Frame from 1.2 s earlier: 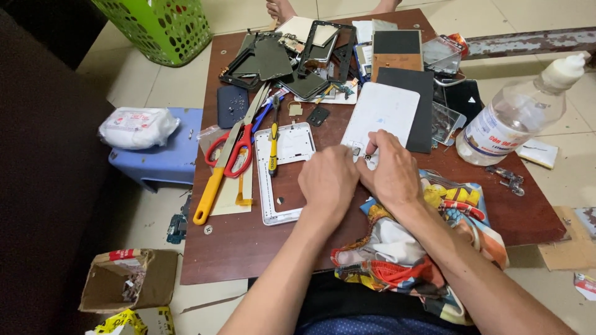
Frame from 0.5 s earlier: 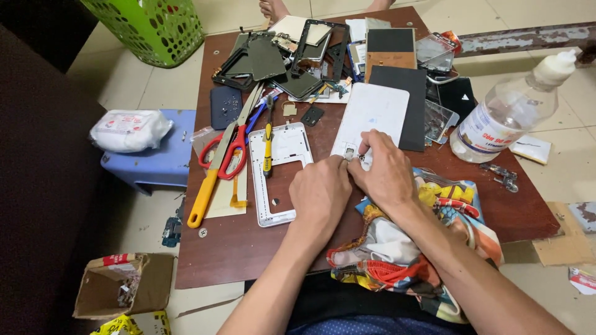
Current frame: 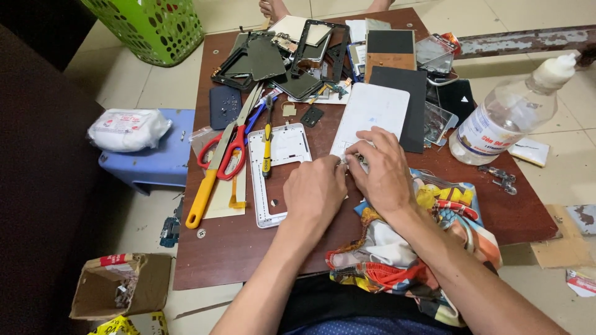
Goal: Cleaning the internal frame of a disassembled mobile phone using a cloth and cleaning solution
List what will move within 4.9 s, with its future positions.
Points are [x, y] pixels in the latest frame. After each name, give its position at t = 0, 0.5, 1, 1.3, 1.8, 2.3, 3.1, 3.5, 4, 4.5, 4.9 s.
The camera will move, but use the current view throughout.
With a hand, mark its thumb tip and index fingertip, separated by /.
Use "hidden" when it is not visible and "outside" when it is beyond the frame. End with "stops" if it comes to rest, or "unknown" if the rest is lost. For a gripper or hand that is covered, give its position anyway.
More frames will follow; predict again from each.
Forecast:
left hand: [341, 170]/[340, 169] [337, 164]/[339, 164] [342, 153]/[342, 159] [348, 161]/[339, 165] [350, 157]/[338, 161] [349, 159]/[339, 157] [341, 153]/[342, 152] [341, 152]/[342, 153] [340, 152]/[342, 154] [339, 153]/[340, 154] [333, 151]/[335, 153]
right hand: [350, 156]/[349, 155] [353, 157]/[350, 155] [357, 160]/[354, 146] [356, 160]/[354, 146] [355, 160]/[354, 146] [355, 159]/[355, 146] [352, 159]/[369, 134] [352, 157]/[365, 132] stops

